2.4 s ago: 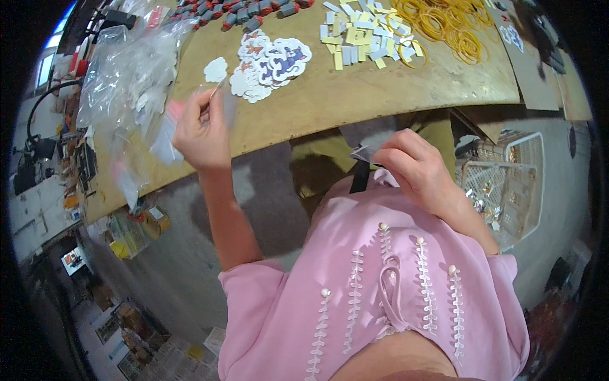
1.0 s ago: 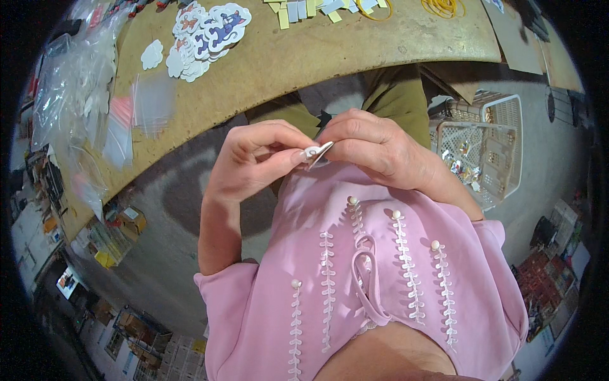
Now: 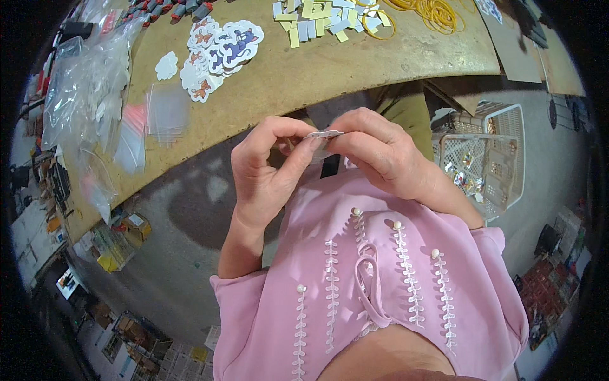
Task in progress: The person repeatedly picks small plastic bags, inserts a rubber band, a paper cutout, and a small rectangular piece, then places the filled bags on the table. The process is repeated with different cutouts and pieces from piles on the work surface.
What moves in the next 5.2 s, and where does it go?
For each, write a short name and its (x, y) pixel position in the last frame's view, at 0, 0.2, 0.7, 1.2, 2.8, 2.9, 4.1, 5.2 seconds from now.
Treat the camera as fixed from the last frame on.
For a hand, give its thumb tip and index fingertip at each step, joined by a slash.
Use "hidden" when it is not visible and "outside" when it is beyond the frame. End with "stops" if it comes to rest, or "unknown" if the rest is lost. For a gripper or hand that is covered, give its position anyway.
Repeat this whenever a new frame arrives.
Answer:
small clear zip bag: (321, 150) (323, 147) (321, 146) (327, 146) (337, 135) (337, 135) (338, 175) (340, 185)
orange mouse paper cutout: (324, 134) (323, 135) hidden hidden hidden hidden (340, 185) (349, 197)
purple cat paper cutout: (240, 43) (240, 43) (240, 43) (242, 45) (334, 131) (334, 132) (326, 155) (328, 184)
left hand: (313, 146)/(303, 124) (308, 138)/(305, 131) (316, 163)/(323, 146) (251, 61)/(238, 44) (310, 139)/(314, 130) (311, 142)/(314, 132) (323, 149)/(324, 147) (319, 170)/(317, 165)
right hand: (346, 153)/(333, 146) (344, 161)/(334, 148) (345, 165)/(338, 151) (356, 159)/(344, 149) (351, 152)/(340, 140) (350, 153)/(339, 142) (343, 166)/(332, 157) (334, 170)/(332, 163)

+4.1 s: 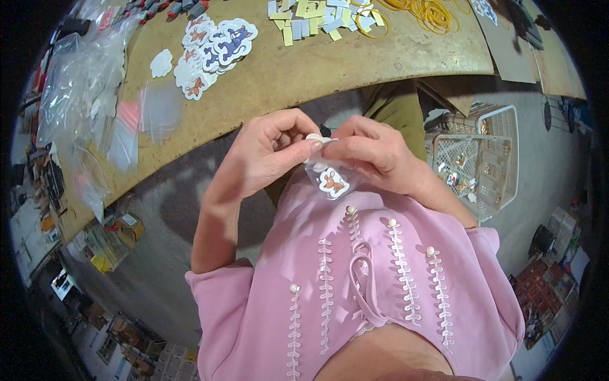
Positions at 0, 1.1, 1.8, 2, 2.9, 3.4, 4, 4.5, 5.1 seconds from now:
small clear zip bag: (330, 173) (333, 184) (322, 144) (327, 140) (324, 138) (328, 142) (338, 138) (335, 130) (341, 130)
orange mouse paper cutout: (332, 183) (341, 195) hidden hidden hidden hidden hidden hidden hidden
purple cat paper cutout: (318, 152) (320, 182) (313, 144) (316, 143) hidden hidden hidden hidden hidden
small yellow rectangular piece: hidden hidden hidden hidden hidden hidden hidden (267, 17) (331, 121)
left hand: (315, 147)/(316, 145) (311, 168)/(310, 163) (312, 147)/(306, 129) (316, 155)/(312, 136) (308, 137)/(306, 132) (315, 138)/(315, 131) (295, 10)/(279, 12) (254, 19)/(253, 26) (331, 127)/(328, 120)
right hand: (335, 164)/(324, 155) (327, 168)/(324, 161) (333, 155)/(327, 148) (333, 156)/(323, 151) (342, 149)/(336, 140) (347, 163)/(340, 152) (356, 152)/(352, 142) (354, 144)/(351, 136) (353, 143)/(349, 128)

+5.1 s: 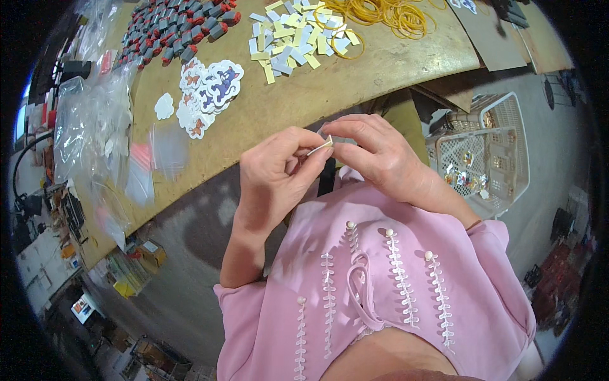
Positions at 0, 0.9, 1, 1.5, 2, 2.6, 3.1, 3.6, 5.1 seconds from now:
small clear zip bag: (333, 152) (322, 146) (322, 146) (321, 153) (329, 136) (328, 123) (356, 132) (366, 123) (365, 126)
grey and red plastic piece: (230, 17) (230, 17) (230, 17) (230, 17) (211, 33) (346, 104) (375, 132) hidden hidden
left hand: (322, 151)/(317, 145) (307, 168)/(298, 134) (320, 163)/(310, 128) (312, 157)/(316, 148) (217, 35)/(211, 28) (326, 120)/(329, 93) outside (260, 7)/(261, 2) (348, 2)/outside
right hand: (346, 163)/(339, 150) (345, 159)/(341, 150) (345, 148)/(341, 140) (339, 136)/(335, 129) (354, 137)/(347, 132) (345, 138)/(340, 131) (368, 149)/(368, 140) (378, 136)/(379, 126) (380, 151)/(377, 137)

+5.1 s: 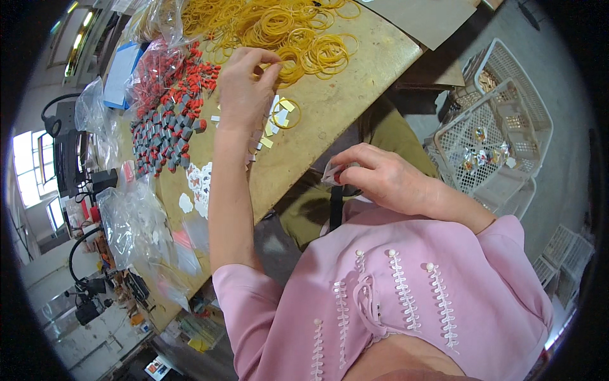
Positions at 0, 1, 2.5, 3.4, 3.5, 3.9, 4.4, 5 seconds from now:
small clear zip bag: (334, 173) (333, 178) (325, 191) (323, 201) (323, 202) (322, 217) (312, 207) (316, 209)
bunch of yellow rubber bands: (284, 70) (311, 97) (320, 175) (314, 189) (314, 191) (320, 213) (310, 205) (313, 210)
left hand: (276, 66)/(275, 58) (307, 94)/(306, 83) (301, 186)/(298, 173) (306, 201)/(310, 193) (310, 205)/(310, 197) (318, 230)/(314, 221) (307, 219)/(298, 202) (301, 195)/(301, 190)
right hand: (356, 189)/(347, 178) (354, 193)/(345, 183) (342, 199)/(321, 196) (336, 203)/(322, 202) (337, 203)/(323, 203) (337, 227)/(317, 222) (328, 206)/(318, 205) (319, 200)/(314, 193)

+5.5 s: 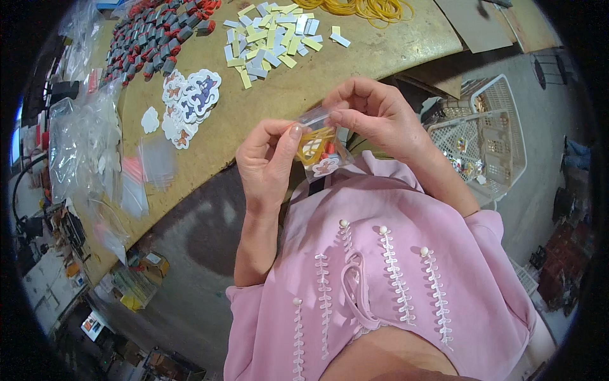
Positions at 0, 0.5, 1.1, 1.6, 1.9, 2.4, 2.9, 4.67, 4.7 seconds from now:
small clear zip bag: (318, 145) (320, 143) (324, 149) (349, 143) (416, 126) hidden hidden hidden hidden
bunch of yellow rubber bands: (314, 145) (316, 144) (319, 149) (345, 142) hidden hidden hidden hidden hidden
small clear zip bag: (157, 160) (157, 160) (157, 160) (157, 160) (157, 160) (145, 155) (267, 158) (297, 180) (298, 179)
left hand: (294, 129)/(299, 127) (297, 132)/(299, 128) (284, 139)/(289, 143) (350, 167)/(346, 145) (218, 148)/(219, 148) (153, 157)/(147, 161) (249, 170)/(245, 162) (218, 114)/(211, 100) (215, 111)/(207, 96)
right hand: (331, 115)/(327, 112) (330, 116)/(325, 117) (334, 112)/(332, 116) (340, 151)/(320, 129) (421, 127)/(402, 116) (441, 148)/(441, 144) (284, 165)/(288, 176) (335, 173)/(316, 167) (336, 173)/(316, 167)

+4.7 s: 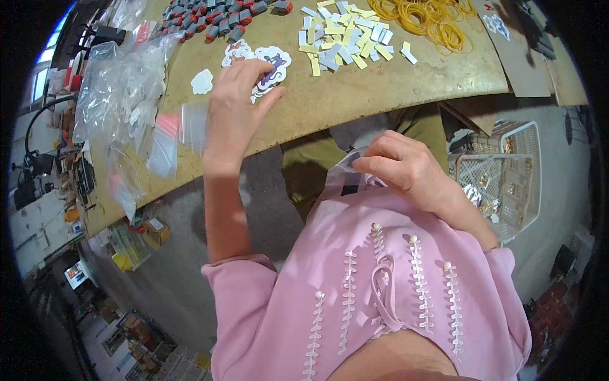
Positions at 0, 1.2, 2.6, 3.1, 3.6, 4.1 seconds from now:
small clear zip bag: (345, 172) (350, 141) (348, 164) (345, 175) (348, 181) (346, 191)
purple cat paper cutout: (273, 68) (319, 113) (353, 175) (353, 166) (355, 179) (349, 177)
left hand: (276, 88)/(273, 72) (288, 116)/(286, 109) (334, 203)/(345, 180) (329, 185)/(339, 169) (341, 201)/(346, 179) (334, 186)/(341, 177)
right hand: (378, 177)/(363, 166) (374, 159)/(364, 148) (369, 178)/(362, 168) (370, 173)/(360, 169) (362, 182)/(361, 179) (362, 181)/(356, 180)

